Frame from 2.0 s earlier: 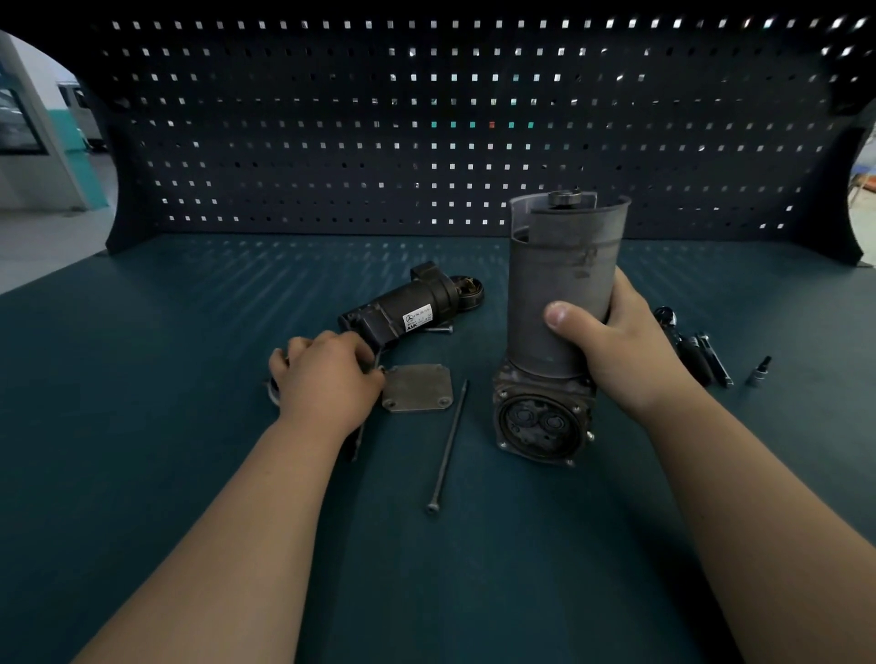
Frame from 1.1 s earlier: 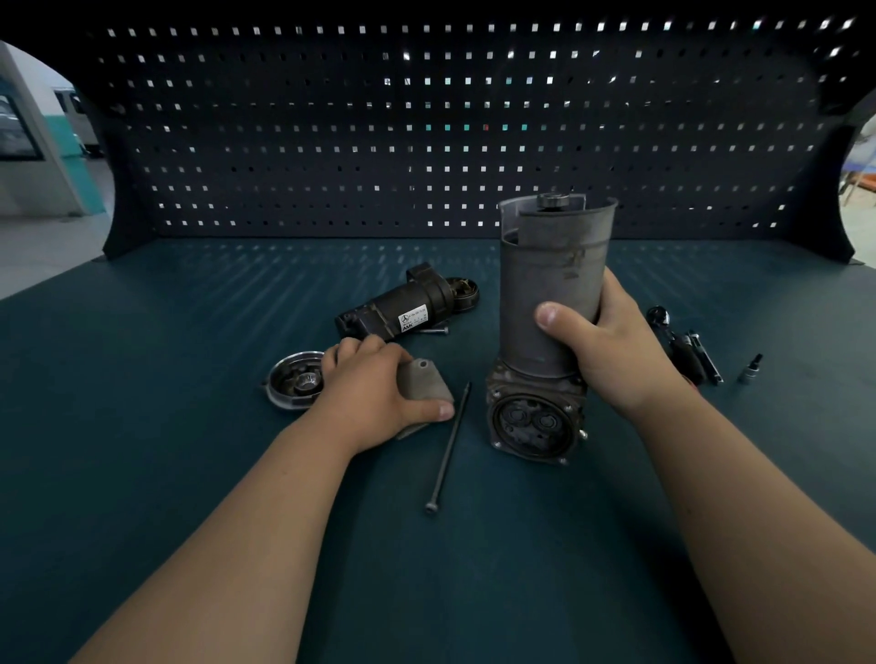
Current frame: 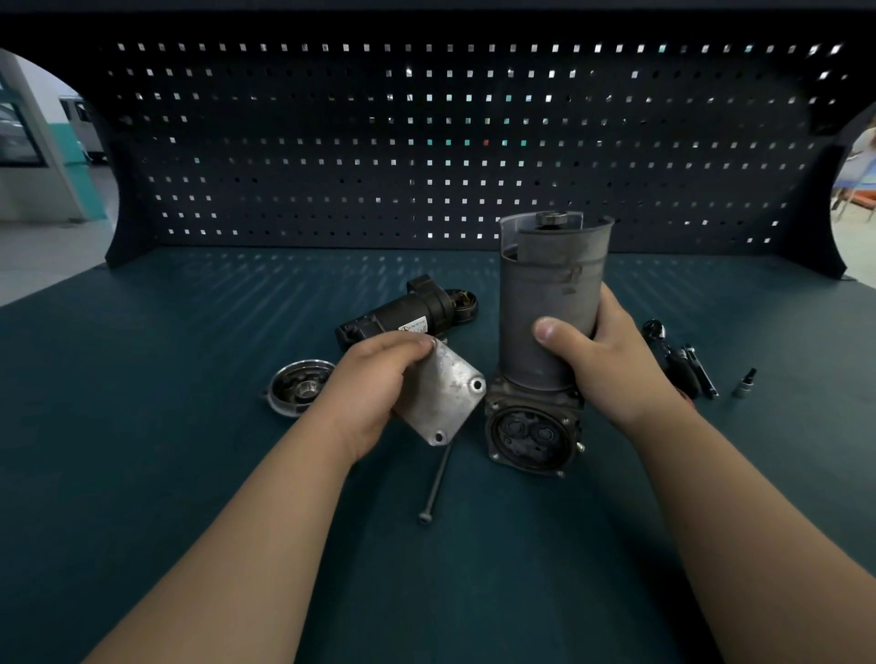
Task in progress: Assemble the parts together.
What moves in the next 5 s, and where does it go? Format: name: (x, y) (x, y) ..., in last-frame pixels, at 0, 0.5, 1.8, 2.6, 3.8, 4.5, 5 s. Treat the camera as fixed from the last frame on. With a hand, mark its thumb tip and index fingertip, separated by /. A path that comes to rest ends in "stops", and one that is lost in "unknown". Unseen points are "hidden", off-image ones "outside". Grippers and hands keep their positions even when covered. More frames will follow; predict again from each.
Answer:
grey cylindrical motor with cast metal base: (545, 342) (545, 343) (545, 341) (540, 339) hidden (570, 395) (517, 333)
square metal cover plate: (439, 392) (420, 419) (346, 407) stops
black plastic canister with white label: (401, 316) (401, 316) (420, 305) (418, 309) (817, 345) (795, 307) (760, 246)
left hand: (428, 343)/(444, 343) (419, 368)/(426, 381) (430, 327)/(399, 282) (437, 307)/(407, 272) (641, 263)/(631, 250) (544, 303)/(516, 270) (561, 308)/(512, 281)
right hand: (538, 325)/(540, 284) (537, 324)/(541, 286) (536, 325)/(542, 289) (519, 324)/(554, 280) (531, 438)/(599, 281) (695, 365)/(597, 328) (829, 286)/(705, 254)

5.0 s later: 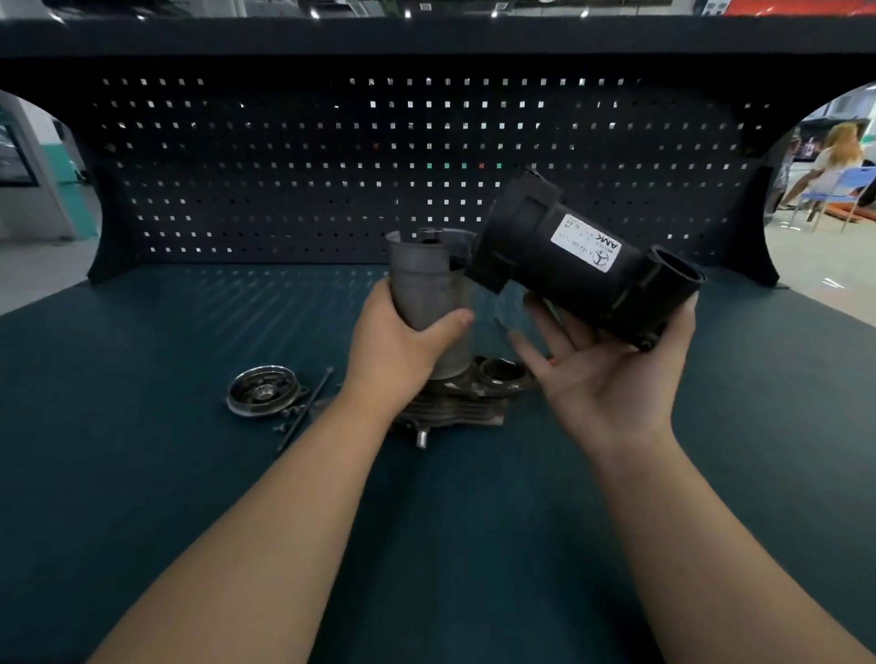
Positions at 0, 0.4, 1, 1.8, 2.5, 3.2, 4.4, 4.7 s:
grey cylindrical motor with cast metal base: (435, 335) (395, 331) (395, 329) (394, 330) (391, 324) (423, 327) (401, 326) (406, 326)
black plastic canister with white label: (582, 260) (508, 283) (481, 310) (479, 311) (474, 307) (545, 282) (470, 323) (486, 323)
left hand: (470, 313)/(431, 290) (419, 313)/(382, 281) (420, 310)/(379, 277) (420, 309)/(378, 279) (419, 310)/(377, 279) (446, 342)/(398, 276) (414, 312)/(407, 286) (416, 320)/(406, 284)
right hand: (672, 291)/(587, 266) (536, 201)/(530, 223) (497, 256)/(467, 277) (458, 336)/(471, 301) (444, 330)/(457, 296) (545, 285)/(542, 257) (448, 329)/(462, 300) (455, 359)/(480, 295)

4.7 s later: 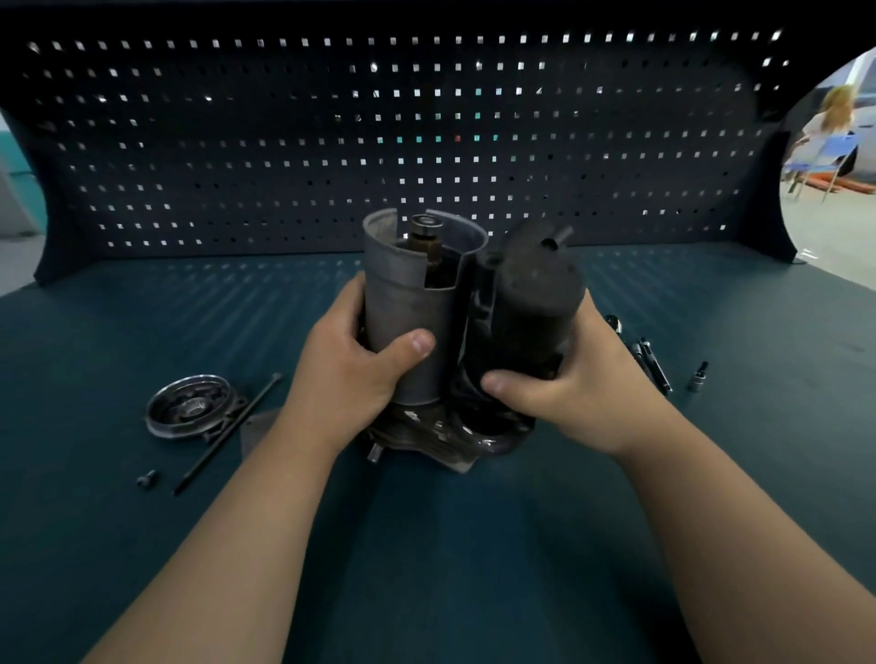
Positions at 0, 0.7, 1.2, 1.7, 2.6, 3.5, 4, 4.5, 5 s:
grey cylindrical motor with cast metal base: (416, 335) (406, 332) (409, 332) (403, 332) (399, 334) (384, 316) (405, 267) (350, 367) (398, 360)
black plastic canister with white label: (517, 329) (494, 328) (527, 308) (512, 319) (492, 322) (461, 340) (471, 342) (466, 335) (507, 402)
left hand: (429, 328)/(413, 281) (425, 306)/(408, 278) (420, 306)/(407, 279) (434, 317)/(391, 280) (430, 315)/(388, 280) (411, 310)/(402, 294) (457, 374)/(412, 300) (477, 392)/(430, 331) (484, 443)/(480, 352)
right hand: (482, 377)/(506, 293) (526, 308)/(480, 295) (509, 325)/(505, 296) (485, 336)/(486, 304) (466, 358)/(484, 301) (472, 365)/(458, 298) (497, 391)/(478, 323) (453, 384)/(456, 343) (542, 409)/(541, 309)

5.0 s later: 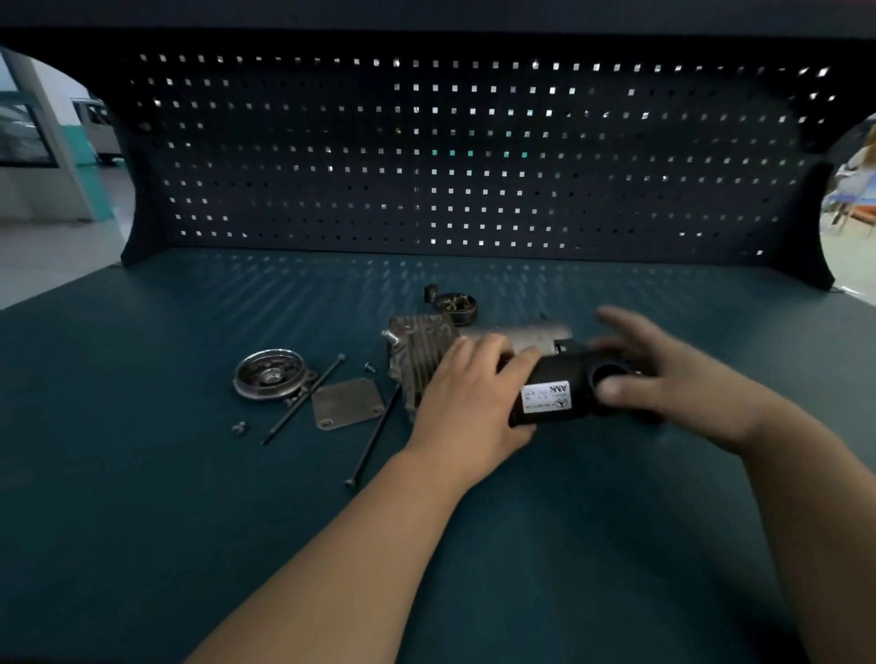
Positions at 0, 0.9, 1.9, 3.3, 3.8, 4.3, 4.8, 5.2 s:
grey cylindrical motor with cast metal base: (458, 345) (545, 339) (521, 307) (463, 277) (474, 293) (474, 272) (473, 271) (472, 242)
black plastic canister with white label: (554, 387) (580, 403) (633, 317) (501, 330) (522, 333) (521, 327) (506, 331) (498, 330)
left hand: (530, 423)/(532, 342) (553, 371)/(515, 332) (511, 276)/(498, 249) (493, 269)/(494, 275) (486, 271)/(491, 282) (485, 284)/(488, 277) (483, 287)/(481, 283) (493, 311)/(489, 289)
right hand: (588, 393)/(589, 308) (601, 403)/(612, 377) (652, 335)/(673, 272) (457, 351)/(528, 253) (501, 364)/(576, 252) (471, 350)/(579, 246) (454, 361)/(558, 241) (493, 361)/(482, 217)

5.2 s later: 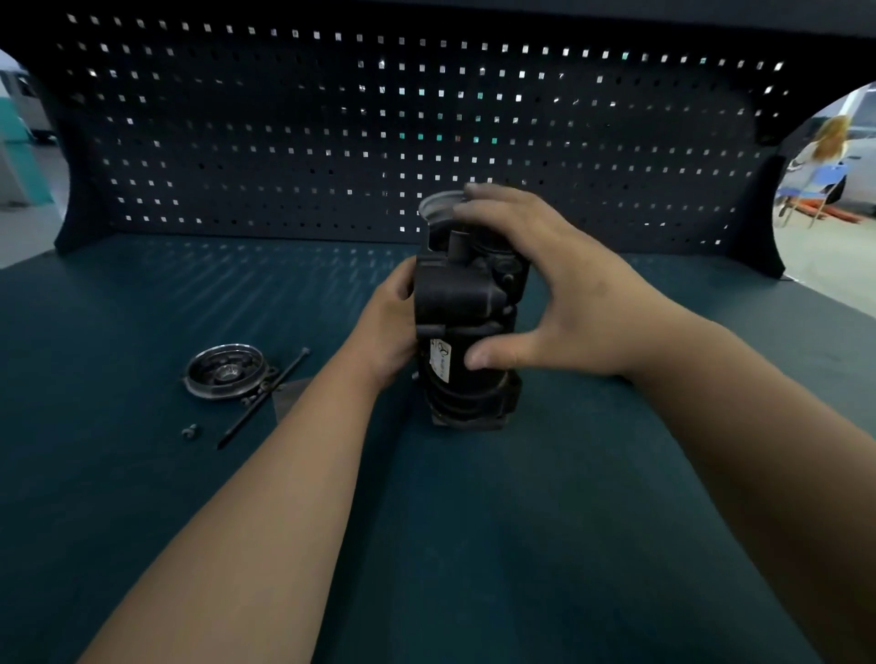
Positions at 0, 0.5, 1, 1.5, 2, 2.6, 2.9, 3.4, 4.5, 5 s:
grey cylindrical motor with cast metal base: (438, 226) (428, 212) (428, 212) (428, 212) (428, 212) (459, 385) (436, 363) (421, 333) (398, 291) (398, 291)
black plastic canister with white label: (468, 322) (456, 330) (463, 318) (461, 311) (465, 306) (450, 306) (389, 291) (364, 284) (361, 280) (371, 277)
round shiny metal end cap: (226, 371) (226, 371) (231, 372) (208, 361) stops
short silver bolt: hidden (393, 334) (393, 334) (393, 334) (393, 334) (374, 311) (319, 345) (345, 316) (333, 308) hidden
left hand: (462, 300)/(458, 277) (328, 295)/(330, 291) (238, 374)/(230, 352) (211, 359)/(202, 348) (322, 335)/(334, 319) (367, 313)/(360, 322) (312, 317)/(319, 324) (357, 321)/(356, 298) (344, 313)/(347, 278) (382, 303)/(319, 242)
right hand: (462, 354)/(449, 200) (438, 338)/(424, 237) (448, 303)/(450, 211) (450, 291)/(456, 205) (458, 288)/(464, 202) (423, 278)/(444, 206) (343, 245)/(395, 186) (318, 230)/(354, 198) (323, 216)/(358, 173) (345, 216)/(373, 184)

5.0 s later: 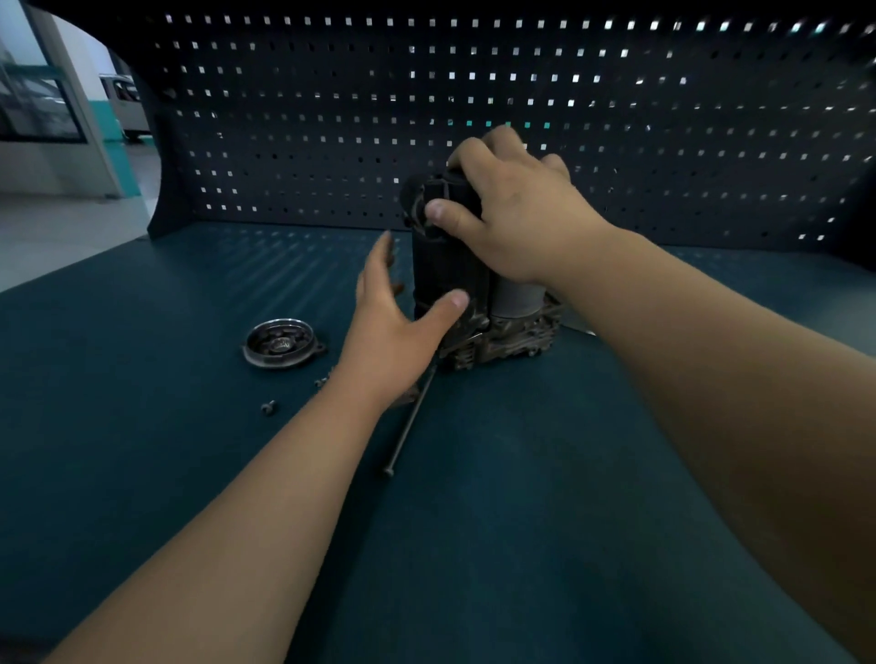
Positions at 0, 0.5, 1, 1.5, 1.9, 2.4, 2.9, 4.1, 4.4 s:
black plastic canister with white label: (449, 263) (434, 261) (441, 265) (469, 263) stops
left hand: (460, 290)/(397, 226) (448, 282)/(420, 226) (456, 287)/(439, 262) (471, 290)/(450, 260) (467, 287)/(440, 259) (471, 299)/(446, 310) (469, 293)/(429, 315) (462, 296)/(442, 312) (475, 296)/(435, 309)
right hand: (429, 199)/(456, 166) (408, 194)/(420, 161) (423, 193)/(400, 180) (454, 189)/(447, 170) (450, 193)/(439, 166) (443, 190)/(434, 168) stops

